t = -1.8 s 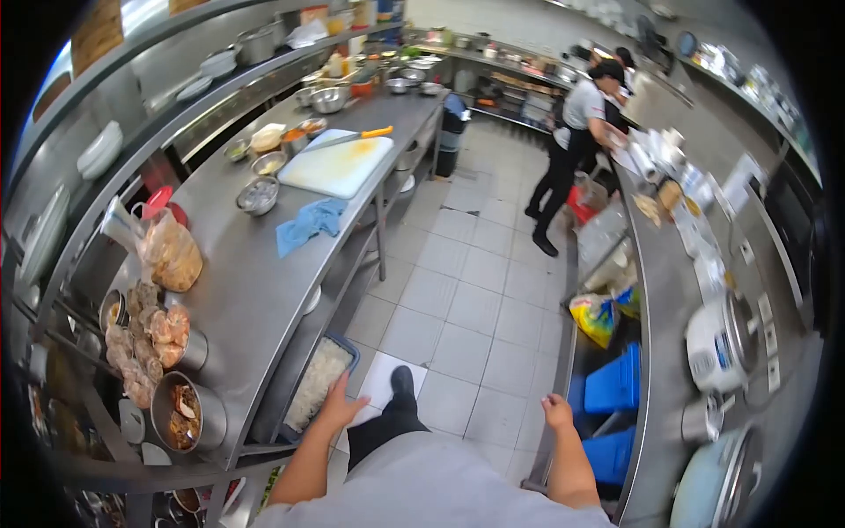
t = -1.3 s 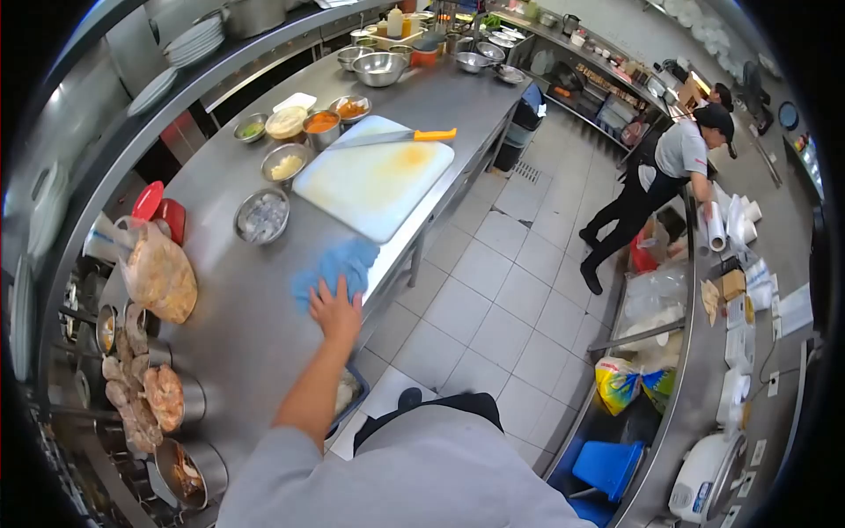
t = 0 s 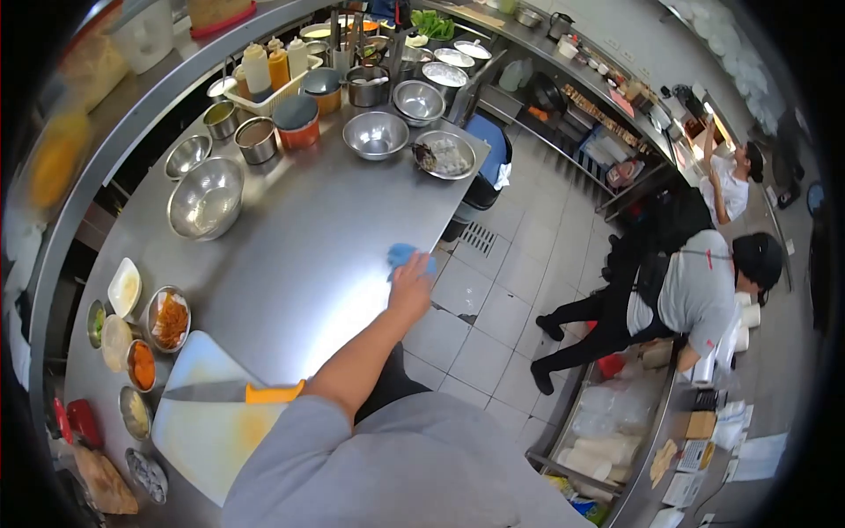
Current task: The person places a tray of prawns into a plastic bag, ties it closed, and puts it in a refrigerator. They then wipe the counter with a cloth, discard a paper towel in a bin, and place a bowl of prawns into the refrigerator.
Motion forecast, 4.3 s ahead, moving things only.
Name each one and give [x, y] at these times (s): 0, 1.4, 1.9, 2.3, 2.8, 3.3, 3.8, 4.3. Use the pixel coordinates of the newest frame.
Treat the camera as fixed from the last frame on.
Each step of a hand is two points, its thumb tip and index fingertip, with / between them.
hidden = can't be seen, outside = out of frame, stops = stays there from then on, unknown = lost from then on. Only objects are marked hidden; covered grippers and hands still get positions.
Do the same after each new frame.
blue cleaning cloth: [407, 259] [423, 213] [305, 211] stops
steel bowl of prawns: [444, 154] [444, 154] [444, 154] [431, 172] [415, 227] [410, 228] [413, 225] [405, 234]
left hand: [423, 284]/[428, 279] [435, 221]/[431, 202] [452, 172]/[445, 183] [424, 182]/[427, 183] [385, 205]/[370, 201] [437, 225]/[408, 192] [433, 240]/[402, 202] [426, 252]/[391, 212]
right hand: [498, 462]/[500, 461] [526, 353]/[531, 360] [545, 310]/[546, 309] [539, 390]/[542, 396] [518, 302]/[518, 301] [443, 225]/[440, 235] [444, 234]/[431, 195] [434, 238]/[410, 210]

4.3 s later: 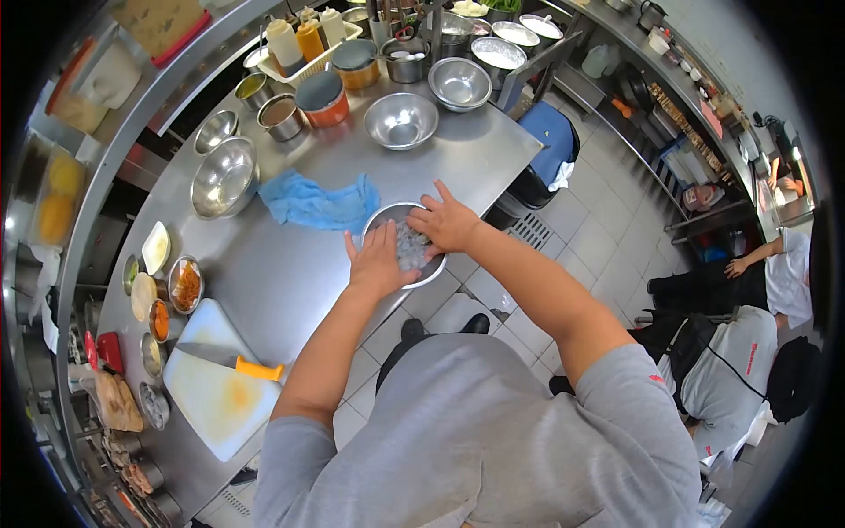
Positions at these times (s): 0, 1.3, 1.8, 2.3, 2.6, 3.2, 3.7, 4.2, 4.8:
steel bowl of prawns: [404, 244] [413, 192] stops
crumpled white paper towel: [561, 176] [561, 176] [559, 174] [551, 121] [543, 129] [559, 133] [544, 130] [546, 120] [554, 109]
left hand: [415, 274]/[386, 222] [424, 220]/[425, 213] [392, 296]/[375, 308] [513, 302]/[490, 313] [503, 316]/[483, 321] [494, 322]/[475, 329] [485, 304]/[479, 305] [494, 304]/[487, 304] [499, 331]/[493, 331]
right hand: [433, 256]/[413, 220] [566, 249]/[567, 246] [562, 172]/[563, 168] [554, 129]/[548, 122] [545, 136]/[540, 132] [561, 138]/[559, 137] [544, 137]/[542, 136] [542, 126]/[536, 124] [550, 115]/[549, 117]

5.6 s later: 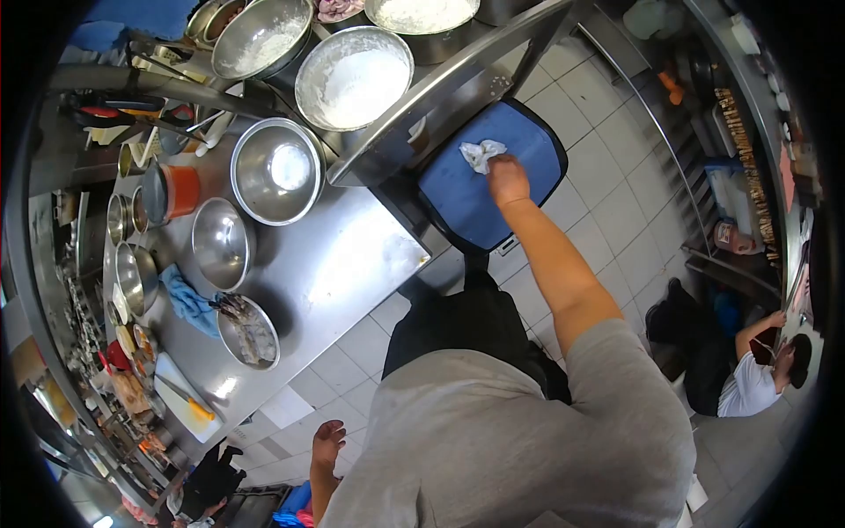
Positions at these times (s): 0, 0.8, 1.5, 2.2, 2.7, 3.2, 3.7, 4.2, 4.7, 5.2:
crumpled white paper towel: [481, 154] [521, 233] [533, 207] stops
left hand: [342, 429]/[340, 421] [341, 433]/[340, 424] [367, 439]/[366, 429] [367, 437]/[366, 426] [384, 437]/[382, 425] [384, 429]/[381, 419] [386, 435]/[385, 424] [388, 428]/[387, 417] [380, 431]/[378, 422] [391, 435]/[392, 426]
right hand: [492, 167]/[493, 164] [536, 229]/[529, 216] [568, 246]/[575, 237] [559, 181]/[547, 160] [592, 231]/[592, 210] [486, 250]/[485, 225] [481, 241]/[483, 214] [518, 281]/[512, 268] [479, 232]/[476, 215] [497, 262]/[493, 237]

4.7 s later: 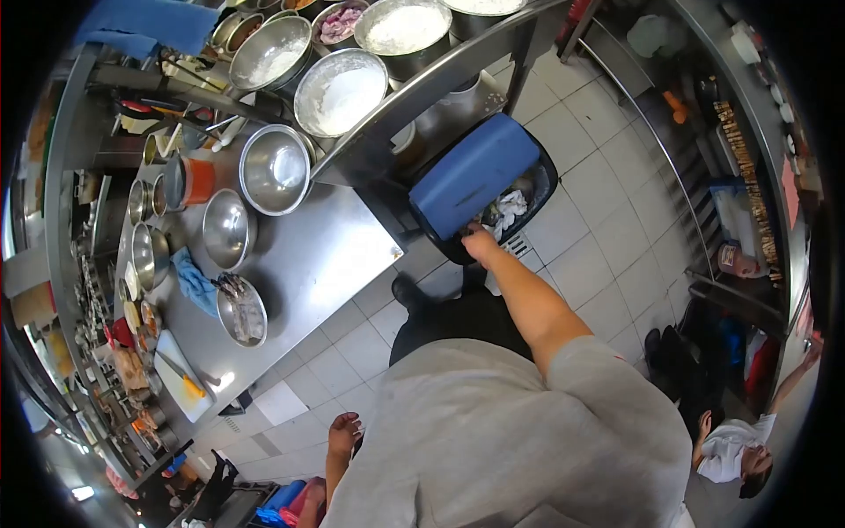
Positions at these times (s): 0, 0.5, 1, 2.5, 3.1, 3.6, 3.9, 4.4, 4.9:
blue cleaning cloth: [194, 282] [194, 282] [194, 282] [194, 282] [195, 293] [260, 286] [252, 286] [230, 338] [155, 428]
steel bowl of prawns: [242, 310] [242, 310] [242, 310] [241, 365] [232, 429] [265, 465] [275, 482] [275, 494] [253, 502]
left hand: [355, 421]/[355, 412] [366, 427]/[368, 419] [372, 423]/[372, 415] [245, 392]/[245, 384] [245, 450]/[244, 443] [277, 477]/[275, 472] [285, 493]/[284, 487] [281, 501]/[281, 497] [258, 506]/[259, 504]
right hand: [463, 239]/[462, 223] [477, 268]/[476, 244] [507, 283]/[505, 273] [350, 336]/[369, 337] [205, 326]/[190, 316] [270, 329]/[257, 316] [256, 335]/[247, 320] [198, 356]/[201, 351] [154, 449]/[152, 446]

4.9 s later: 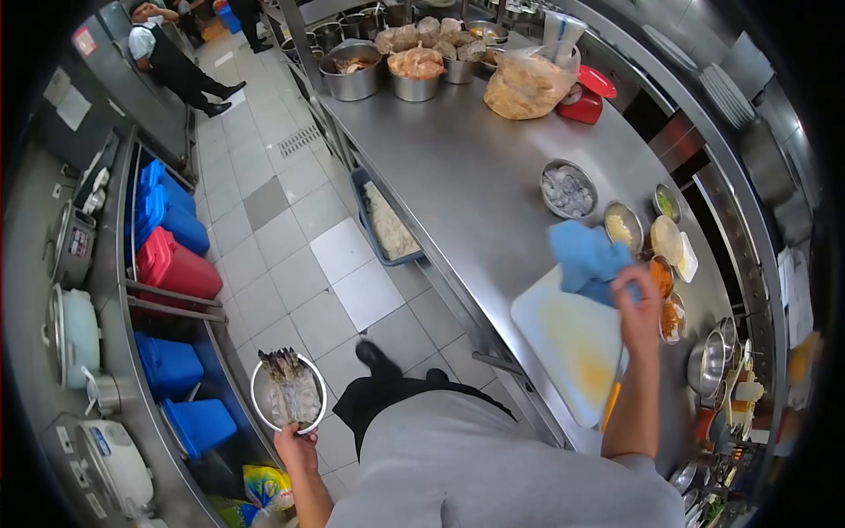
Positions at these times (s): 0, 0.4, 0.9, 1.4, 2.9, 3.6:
blue cleaning cloth: [590, 260] [475, 259] [380, 121] [401, 135] hidden hidden
steel bowl of prawns: [289, 393] [245, 303] [240, 186] [234, 137] [193, 62] [204, 42]
left hand: [294, 421]/[290, 410] [234, 320]/[236, 313] [226, 188]/[229, 188] [218, 133]/[222, 133] [186, 60]/[188, 60] [150, 19]/[144, 21]
right hand: [609, 285]/[613, 278] [447, 250]/[488, 221] [364, 108]/[387, 98] [386, 111]/[405, 103] [200, 49]/[198, 46] [206, 32]/[205, 30]

